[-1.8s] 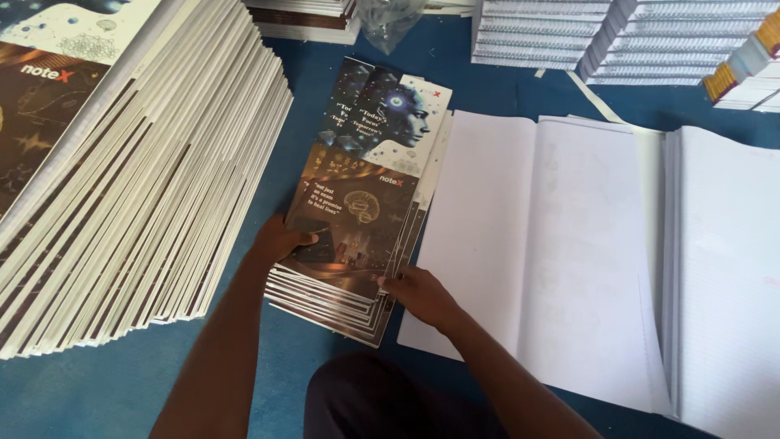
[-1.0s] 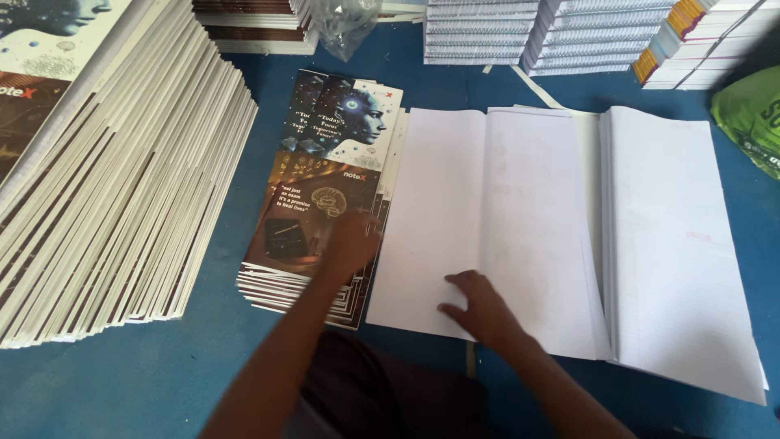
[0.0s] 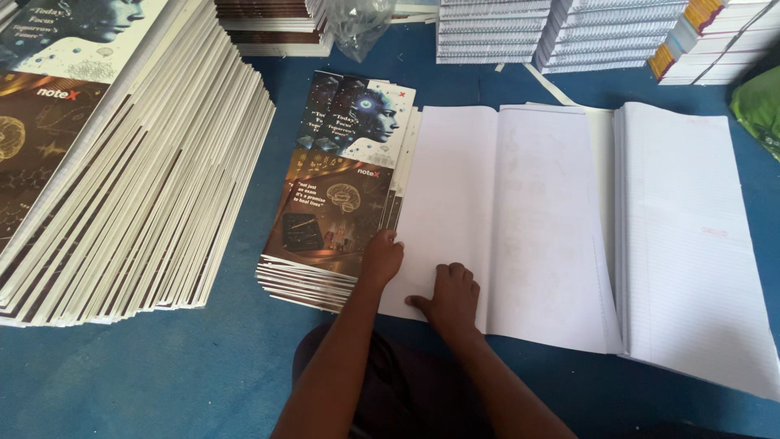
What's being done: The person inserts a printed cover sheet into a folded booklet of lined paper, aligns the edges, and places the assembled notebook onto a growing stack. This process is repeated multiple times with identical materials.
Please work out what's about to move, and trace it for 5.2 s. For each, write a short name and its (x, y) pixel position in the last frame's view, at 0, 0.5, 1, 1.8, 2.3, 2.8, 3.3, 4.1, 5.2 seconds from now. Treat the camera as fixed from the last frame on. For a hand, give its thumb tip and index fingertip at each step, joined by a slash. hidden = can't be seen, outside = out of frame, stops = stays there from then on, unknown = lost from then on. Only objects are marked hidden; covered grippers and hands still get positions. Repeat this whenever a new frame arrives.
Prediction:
folded lined paper booklet: (692, 238) (692, 238) (692, 238) (692, 238) (692, 238) (692, 238) (692, 238) (684, 228) (674, 237)
left hand: (400, 242)/(394, 232) (391, 243)/(390, 233) (389, 240)/(389, 233) (409, 240)/(397, 228) (409, 230)/(397, 241) (414, 236)/(415, 239) (415, 230)/(418, 231) (410, 237)/(398, 220) (413, 240)/(415, 228)
right hand: (409, 302)/(439, 275) (410, 297)/(443, 265) (409, 312)/(409, 291) (398, 316)/(407, 293) (415, 295)/(425, 297) (425, 275)/(439, 292) (576, 265)/(596, 255) (615, 289)/(650, 265) (661, 271)/(742, 286)

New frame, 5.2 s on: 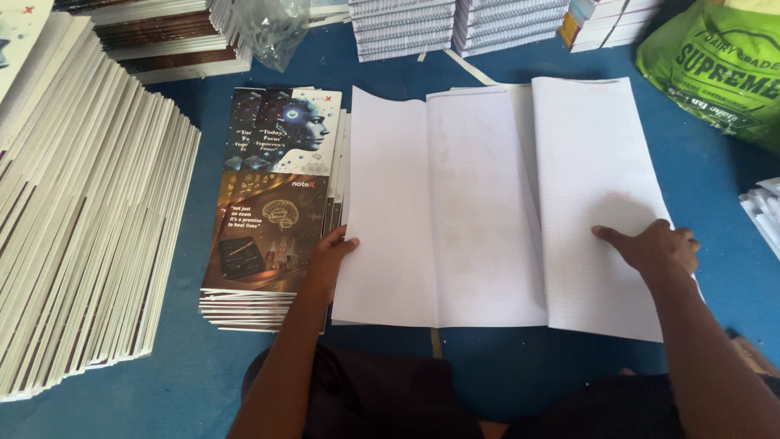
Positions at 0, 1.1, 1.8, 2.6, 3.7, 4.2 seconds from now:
folded lined paper booklet: (601, 201) (573, 187) (498, 206) (508, 214) hidden hidden
white index sheet: (451, 207) (440, 209) (442, 178) (457, 219) (465, 204) (466, 203)
left hand: (357, 242)/(359, 230) (352, 229)/(348, 210) (459, 232)/(458, 209) (429, 224)/(419, 215) (410, 194)/(418, 182) (410, 194)/(417, 182)
right hand: (592, 236)/(661, 238) (609, 206)/(609, 200) (517, 220)/(519, 210) (506, 227)/(509, 221) (494, 223)/(494, 211) (491, 223)/(492, 210)

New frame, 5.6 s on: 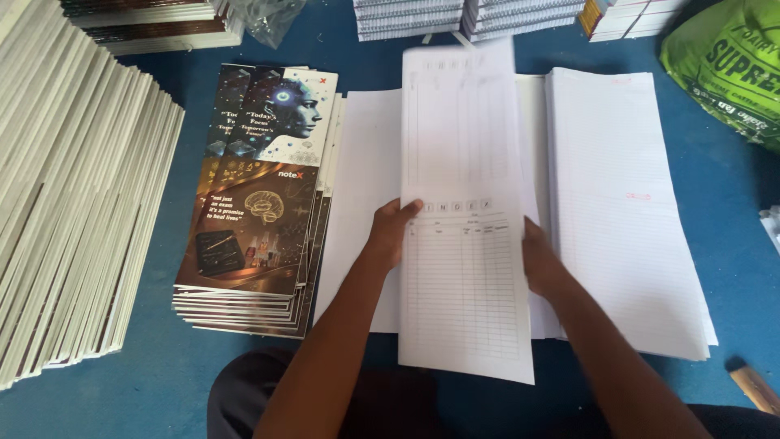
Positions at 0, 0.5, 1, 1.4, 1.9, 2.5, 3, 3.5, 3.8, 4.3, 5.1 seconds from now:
white index sheet: (464, 210) (456, 226) (460, 218) (463, 218) (472, 211) (483, 215) (500, 214) (497, 211) (498, 210) (491, 208) (497, 269)
white index sheet: (366, 199) (366, 199) (366, 199) (366, 199) (366, 199) (366, 199) (366, 199) (378, 213) (381, 213) (394, 220) (473, 199)
left hand: (421, 202)/(426, 204) (419, 214)/(420, 218) (421, 204)/(423, 208) (422, 204)/(423, 210) (429, 236)/(433, 234) (437, 258)/(433, 258) (374, 279)/(336, 248) (376, 276)/(337, 245) (356, 252)/(321, 225) (376, 232)/(374, 215) (496, 252)/(501, 228)
right hand: (491, 229)/(489, 218) (498, 236)/(503, 231) (515, 208)/(503, 220) (485, 239)/(489, 245) (497, 231)/(502, 220) (511, 237)/(521, 220) (528, 239)/(534, 221) (525, 236)/(530, 221) (526, 236)/(533, 221) (519, 234)/(523, 215) (510, 231)/(511, 215)

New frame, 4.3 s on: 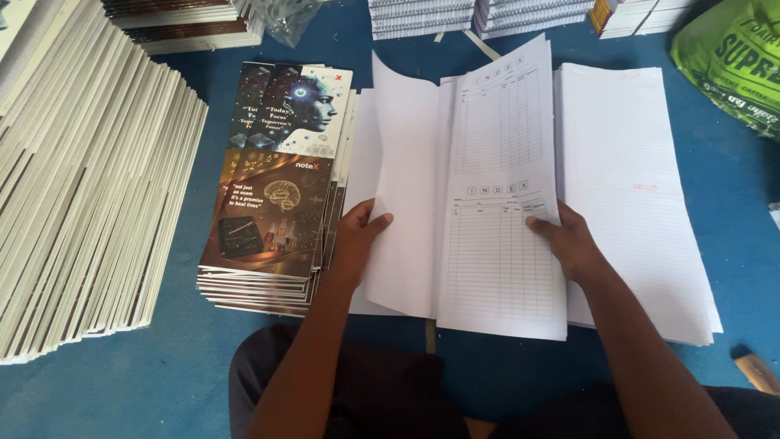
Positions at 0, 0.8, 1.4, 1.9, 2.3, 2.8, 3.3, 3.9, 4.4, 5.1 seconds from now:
white index sheet: (502, 195) (508, 255) hidden hidden hidden hidden hidden hidden hidden hidden
white index sheet: (408, 191) (482, 178) (484, 180) (483, 178) (486, 178) (486, 178) (484, 181) (482, 181) (471, 203) (474, 205)
left hand: (390, 217)/(388, 201) (507, 237)/(512, 214) (430, 175)/(405, 159) (428, 179)/(420, 161) (433, 184)/(423, 161) (429, 180)/(422, 161) (433, 183)/(426, 173) (437, 182)/(446, 184) (433, 206)/(433, 209) (429, 206)/(436, 210)
right hand: (530, 220)/(535, 202) (521, 218)/(523, 203) (524, 215)/(522, 198) (513, 215)/(514, 197) (517, 209)/(512, 200) (517, 210)/(511, 200) (515, 210)/(511, 198) (506, 219)/(505, 206) (504, 232)/(513, 215) (549, 188)/(527, 210)

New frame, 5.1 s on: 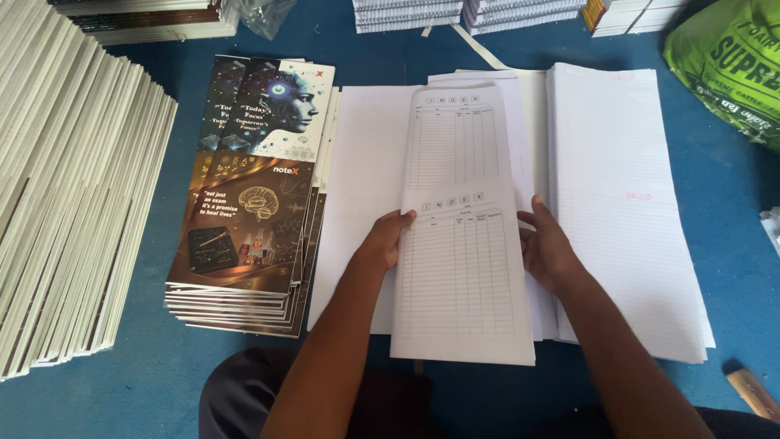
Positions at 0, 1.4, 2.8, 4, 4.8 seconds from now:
printed noteX cover sheet: (261, 171) (261, 171) (264, 173) (416, 188) (429, 190)
white index sheet: (461, 216) (465, 220) (485, 208) (534, 195) (528, 195)
left hand: (414, 211)/(420, 215) (427, 253)/(426, 240) (309, 243)/(278, 218) (430, 231)/(423, 231) (451, 242)/(448, 244)
right hand: (537, 196)/(513, 216) (488, 239)/(489, 245) (509, 232)/(514, 225) (562, 219)/(571, 204) (550, 216)/(554, 203)

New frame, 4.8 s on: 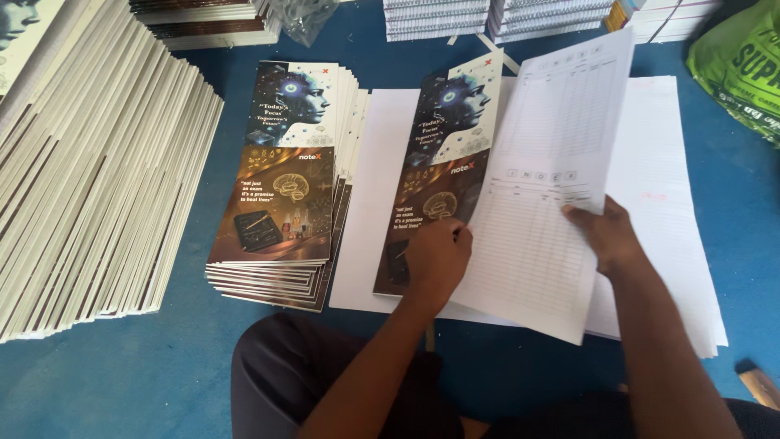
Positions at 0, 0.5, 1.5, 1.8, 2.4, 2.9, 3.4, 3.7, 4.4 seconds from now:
printed noteX cover sheet: (446, 173) (457, 180) (496, 185) (493, 182) (492, 179) (493, 177) (493, 179) (492, 181) (481, 200)
left hand: (468, 229)/(465, 232) (508, 252)/(493, 250) (434, 200)/(426, 172) (433, 202)/(421, 174) (431, 199)/(419, 171) (431, 198)/(419, 169) (433, 201)/(421, 173) (434, 204)/(423, 176) (433, 220)/(423, 196)
right hand: (566, 208)/(572, 197) (520, 219)/(520, 208) (531, 216)/(527, 204) (528, 220)/(524, 207) (525, 223)/(524, 207) (528, 225)/(525, 210) (528, 227)/(524, 215) (524, 231)/(519, 221) (519, 232)/(515, 221)

